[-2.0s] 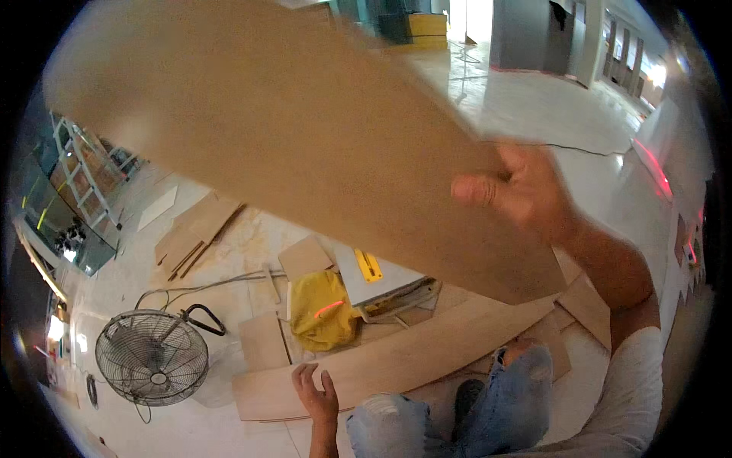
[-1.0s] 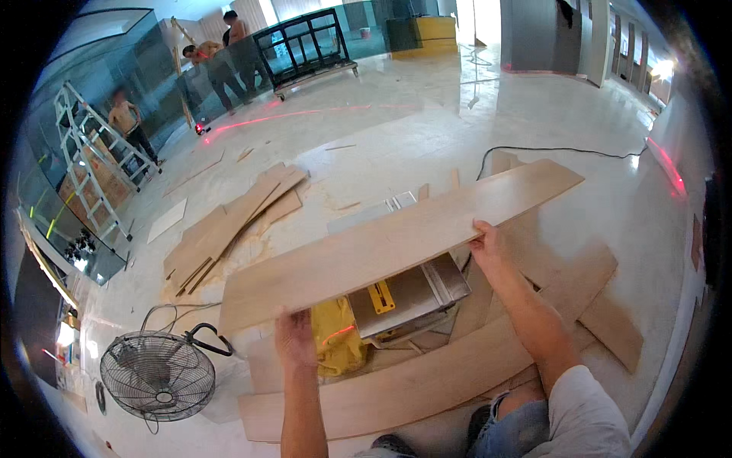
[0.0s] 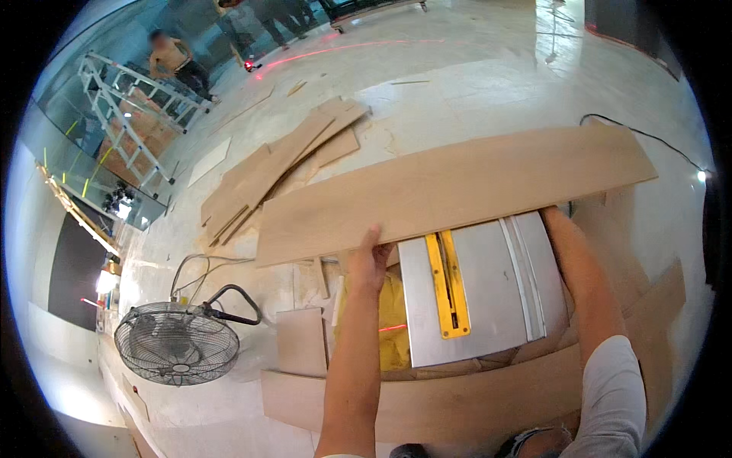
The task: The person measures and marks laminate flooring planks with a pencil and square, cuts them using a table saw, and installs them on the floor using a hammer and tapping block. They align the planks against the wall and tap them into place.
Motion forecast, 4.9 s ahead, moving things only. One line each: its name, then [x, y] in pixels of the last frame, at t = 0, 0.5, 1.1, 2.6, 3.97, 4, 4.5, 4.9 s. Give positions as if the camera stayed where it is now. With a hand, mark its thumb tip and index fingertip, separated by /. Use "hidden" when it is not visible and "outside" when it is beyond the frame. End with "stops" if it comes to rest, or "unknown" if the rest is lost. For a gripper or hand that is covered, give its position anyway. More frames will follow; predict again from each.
long laminate plank: [457, 189] [451, 188] [484, 185] [482, 211] [511, 257] [515, 259] [530, 269] [579, 270]
left hand: [376, 227]/[373, 221] [376, 226]/[374, 220] [375, 225]/[375, 222] [367, 253]/[366, 247] [370, 307]/[368, 296] [371, 308]/[369, 297] [369, 324]/[365, 313] [367, 331]/[365, 318]
right hand: [517, 161]/[513, 160] [513, 155]/[509, 154] [550, 180]/[542, 177] [552, 204]/[544, 198] [575, 257]/[567, 245] [576, 259]/[568, 246] [579, 275]/[571, 261] [585, 293]/[584, 276]

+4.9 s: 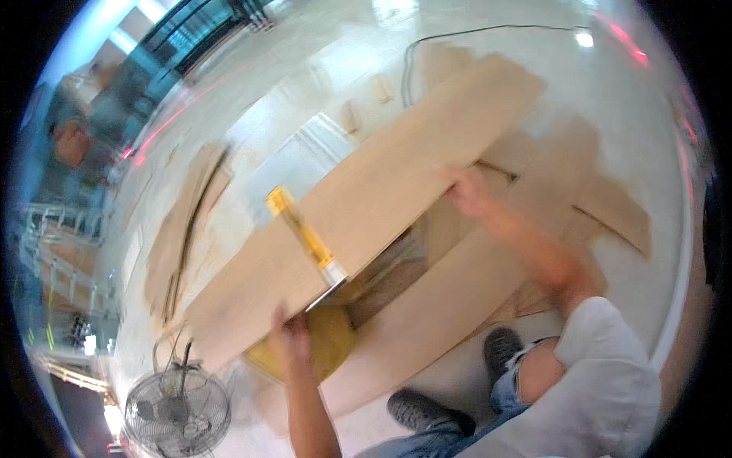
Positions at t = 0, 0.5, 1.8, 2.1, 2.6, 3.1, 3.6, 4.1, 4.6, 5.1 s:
long laminate plank: [417, 160] [468, 155] stops
long laminate plank: [440, 309] [440, 309] [411, 334] [401, 336] [398, 347] [211, 383] [235, 166] [361, 143] [386, 138] [367, 116]
short laminate offcut: [246, 298] [240, 366] outside outside stops
left hand: [278, 307]/[276, 300] [255, 400]/[258, 389] [414, 447]/[411, 445] [365, 395]/[382, 391] [365, 415]/[373, 405] unknown
right hand: [440, 175]/[436, 164] [504, 141]/[497, 139] [537, 199]/[545, 203] [547, 192]/[547, 188] [563, 202]/[557, 193] [504, 181]/[496, 201] unknown

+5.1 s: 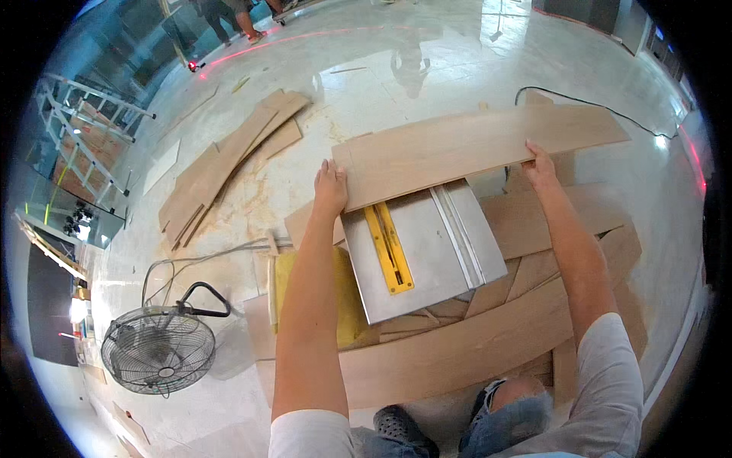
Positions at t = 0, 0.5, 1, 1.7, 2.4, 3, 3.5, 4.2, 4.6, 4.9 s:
long laminate plank: [475, 147] [464, 136] [468, 144] [483, 150] [502, 179] [508, 212] [507, 229] [559, 242] [616, 272] [607, 254]
narrow laminate strip: hidden hidden hidden hidden hidden hidden hidden [365, 255] [355, 285] [340, 278]
left hand: [341, 169]/[330, 161] [343, 168]/[331, 158] [346, 171]/[334, 159] [346, 180]/[335, 168] [353, 201]/[340, 187] [365, 221]/[351, 206] [365, 236]/[350, 218] [366, 266]/[358, 244] [352, 285]/[341, 269] [335, 286]/[335, 287]
right hand: [530, 140]/[530, 139] [527, 132]/[526, 130] [533, 138]/[532, 135] [536, 145]/[534, 144] [547, 162]/[543, 159] [562, 180]/[555, 176] [563, 187]/[558, 184] [561, 230]/[567, 209] [595, 242]/[589, 235] [598, 237]/[595, 233]

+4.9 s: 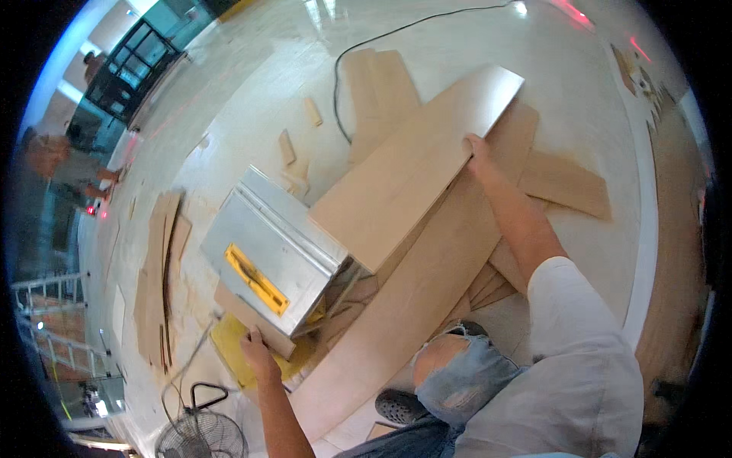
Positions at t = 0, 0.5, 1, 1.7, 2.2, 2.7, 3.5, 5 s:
long laminate plank: [414, 166] [392, 186] [403, 219] stops
long laminate plank: [406, 298] [406, 298] [406, 298] [354, 368] [364, 363] [293, 402] [235, 221] [260, 227]
narrow laminate strip: [254, 321] [290, 437] [375, 457] hidden hidden hidden hidden hidden
left hand: [253, 328]/[257, 329] [291, 439]/[292, 436] [388, 449]/[389, 456] [335, 416]/[339, 414] [329, 422]/[329, 418] [288, 426]/[280, 411] [200, 282]/[201, 280] [234, 298]/[233, 297]
right hand: [465, 136]/[461, 134] [460, 137]/[465, 130] [455, 156]/[449, 156] [456, 286]/[455, 290] [449, 277]/[447, 275] [476, 206]/[458, 193] [302, 155]/[301, 154] [315, 167]/[311, 167]

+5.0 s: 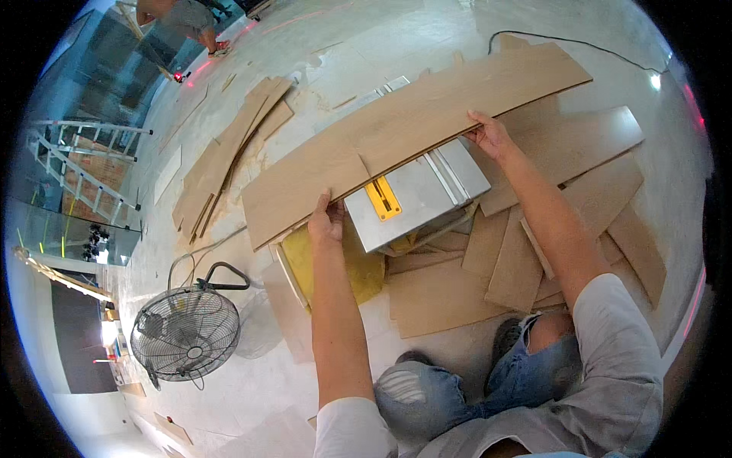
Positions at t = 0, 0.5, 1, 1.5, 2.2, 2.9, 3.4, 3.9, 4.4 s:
long laminate plank: [412, 128] [422, 138] [439, 147] [493, 143] [590, 263] [611, 276] stops
short laminate offcut: [315, 436] [315, 436] [315, 436] [315, 436] [315, 436] [315, 436] [315, 436] [315, 436] [320, 415]
short laminate offcut: hidden hidden hidden [317, 219] [259, 191] [543, 218] [548, 204] [536, 182] [536, 182]
left hand: [325, 191]/[324, 190] [332, 210]/[331, 208] [342, 226]/[340, 224] [344, 236]/[343, 233] [280, 268]/[270, 256] [519, 222]/[511, 221] [440, 300]/[440, 280] [361, 412]/[364, 412] [390, 412]/[403, 416]
right hand: [471, 110]/[464, 109] [485, 125]/[478, 123] [500, 141]/[494, 136] [515, 155]/[508, 150] [596, 286]/[593, 276] [589, 297]/[591, 295] [560, 219]/[561, 228] [496, 130]/[499, 130] [385, 59]/[388, 55]

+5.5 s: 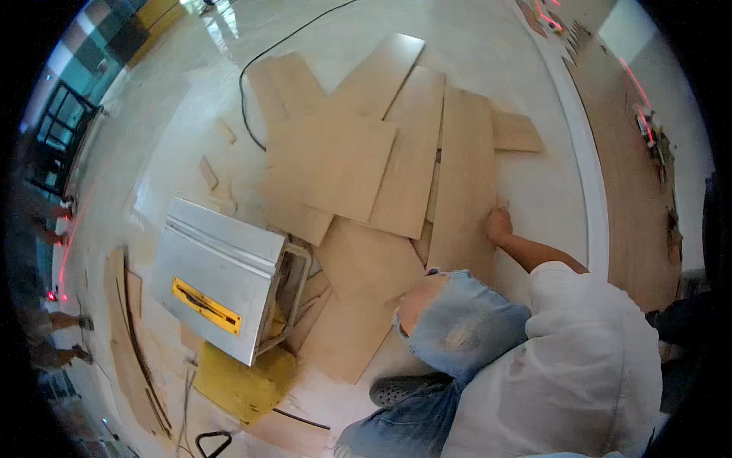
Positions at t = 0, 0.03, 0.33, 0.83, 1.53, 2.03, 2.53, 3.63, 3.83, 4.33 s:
long laminate plank: [360, 103] [360, 103] [360, 103] [360, 103] [360, 103] [360, 103] [365, 95] [593, 140] [644, 264] [634, 332]
short laminate offcut: hidden hidden hidden [347, 176] [468, 231] [473, 229] [473, 229] [473, 229] [473, 229] hidden
narrow laminate strip: hidden hidden hidden [388, 241] [472, 243] [481, 243] [489, 242] hidden hidden hidden
short laminate offcut: [349, 166] [349, 166] [349, 166] [349, 166] [348, 165] [335, 171] [329, 163] [572, 235] [614, 316] [644, 287]
left hand: [300, 409]/[301, 406] [298, 409]/[299, 406] [283, 425]/[275, 422] [372, 280]/[355, 251] [348, 180]/[326, 174] [296, 175]/[269, 169] [296, 162]/[287, 175] [620, 209]/[561, 213] [680, 271]/[660, 255] [691, 265]/[683, 237]
right hand: [486, 219]/[493, 213] [487, 220]/[493, 214] [435, 220]/[433, 218] [421, 242]/[410, 216] [496, 241]/[502, 245] [369, 180]/[375, 181] [341, 172]/[354, 176] [616, 251]/[587, 281] [627, 344]/[597, 363] [640, 332]/[625, 329]

